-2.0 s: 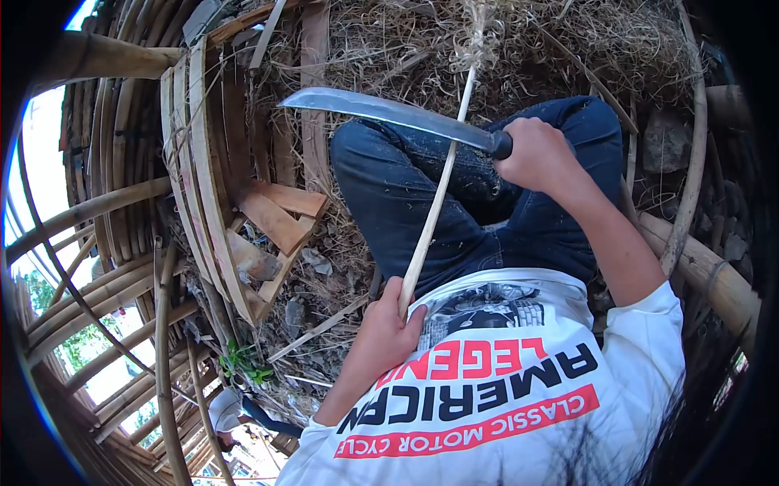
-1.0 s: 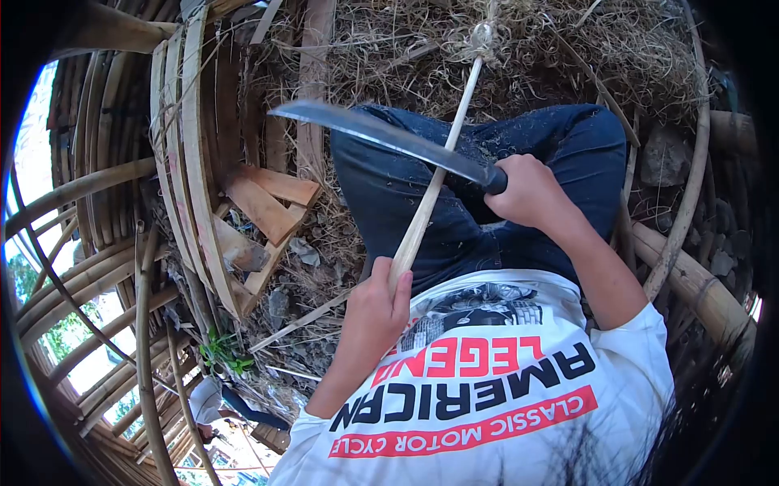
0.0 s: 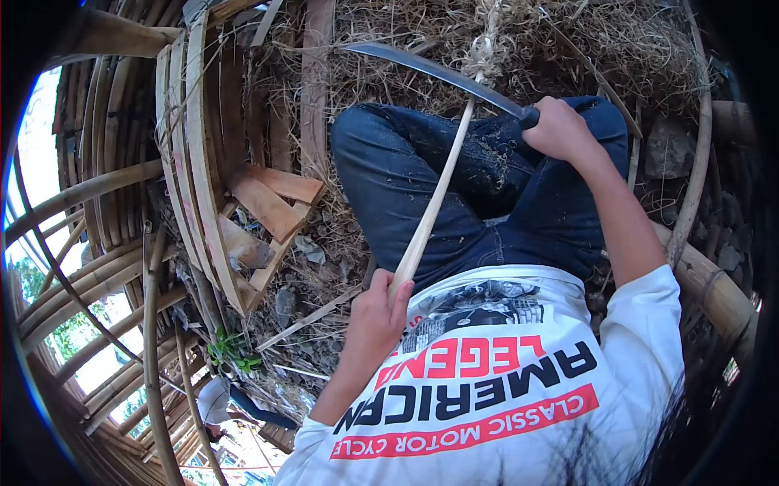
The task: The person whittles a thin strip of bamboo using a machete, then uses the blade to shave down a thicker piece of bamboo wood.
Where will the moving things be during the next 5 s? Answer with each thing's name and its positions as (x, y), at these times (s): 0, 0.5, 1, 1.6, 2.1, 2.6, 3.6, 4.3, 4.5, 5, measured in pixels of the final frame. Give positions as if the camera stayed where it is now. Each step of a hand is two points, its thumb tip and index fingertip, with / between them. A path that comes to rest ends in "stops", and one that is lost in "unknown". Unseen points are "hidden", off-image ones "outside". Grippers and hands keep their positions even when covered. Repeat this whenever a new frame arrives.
machete with black handle: (453, 77) (456, 63) (441, 80) (414, 141) (431, 97) (425, 68) (455, 49) (425, 51) (419, 56) (418, 41)
thin pale bamboo strip: (454, 152) (457, 146) (457, 145) (450, 138) (437, 132) (430, 130) (428, 132) (406, 121) (411, 113) (411, 115)
left hand: (407, 278)/(395, 283) (402, 271)/(395, 278) (406, 266)/(400, 276) (398, 267)/(388, 274) (384, 255)/(369, 259) (378, 257)/(364, 262) (373, 261)/(358, 261) (362, 230)/(339, 237) (365, 233)/(341, 240) (361, 236)/(339, 245)
right hand: (531, 126)/(536, 124) (532, 126)/(536, 122) (519, 136)/(525, 125) (506, 178)/(510, 169) (520, 154)/(521, 143) (499, 143)/(504, 138) (525, 111)/(530, 105) (514, 109)/(518, 105) (499, 123)/(502, 118) (508, 104)/(512, 97)

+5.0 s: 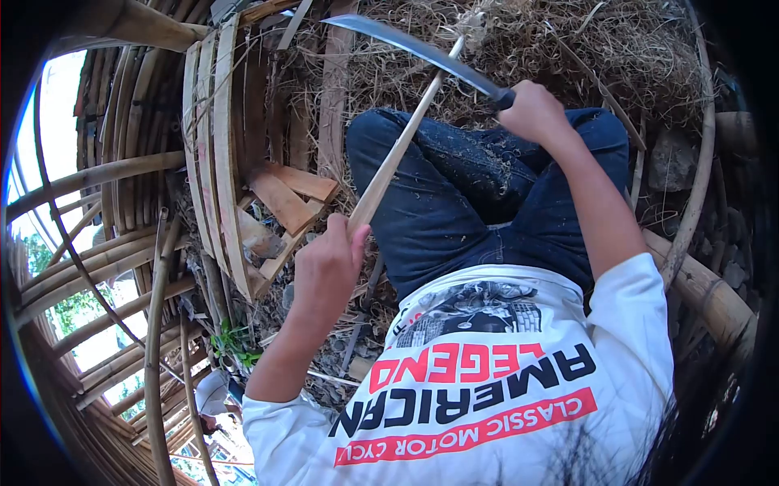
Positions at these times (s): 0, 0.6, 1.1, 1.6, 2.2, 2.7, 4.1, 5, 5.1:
machete with black handle: (428, 52) (407, 76) (430, 56) (414, 59) (440, 42) (452, 84) (406, 153) (433, 102) (428, 101)
thin pale bamboo strip: (416, 118) (409, 112) (417, 109) (418, 114) (421, 114) (443, 128) (470, 136) (473, 140) (472, 143)
left hand: (366, 224)/(346, 230) (365, 220)/(346, 226) (374, 221)/(356, 224) (375, 224)/(355, 226) (381, 225)/(358, 227) (415, 234)/(391, 227) (446, 284)/(431, 260) (438, 284)/(433, 269) (434, 287)/(427, 271)
right hand: (509, 112)/(514, 106) (472, 142)/(487, 138) (492, 121)/(502, 122) (493, 114)/(503, 112) (500, 103)/(512, 92) (502, 155)/(515, 151) (502, 202)/(508, 199) (508, 174)/(514, 169) (516, 163)/(524, 159)

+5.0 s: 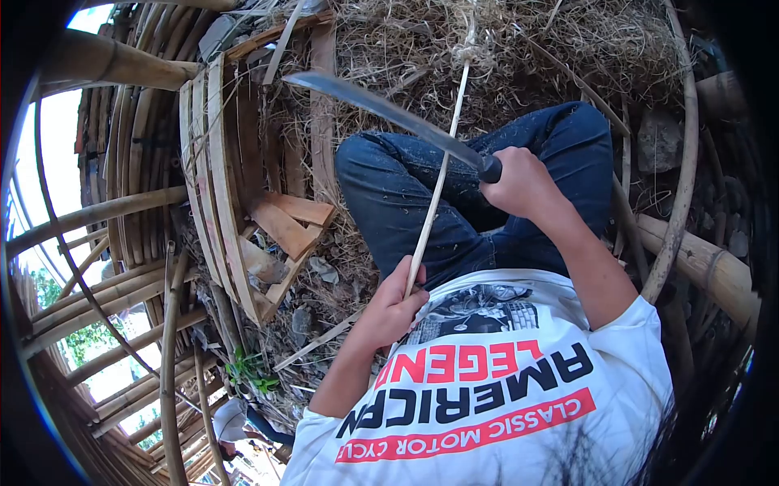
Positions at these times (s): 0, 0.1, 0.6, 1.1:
machete with black handle: (408, 120) (403, 120) (424, 72) (435, 51)
left hand: (429, 292)/(422, 278) (425, 295)/(417, 281) (422, 304)/(416, 290) (418, 312)/(413, 299)
right hand: (486, 180)/(494, 174) (494, 168)/(502, 162) (496, 133)/(504, 130) (503, 115)/(512, 113)

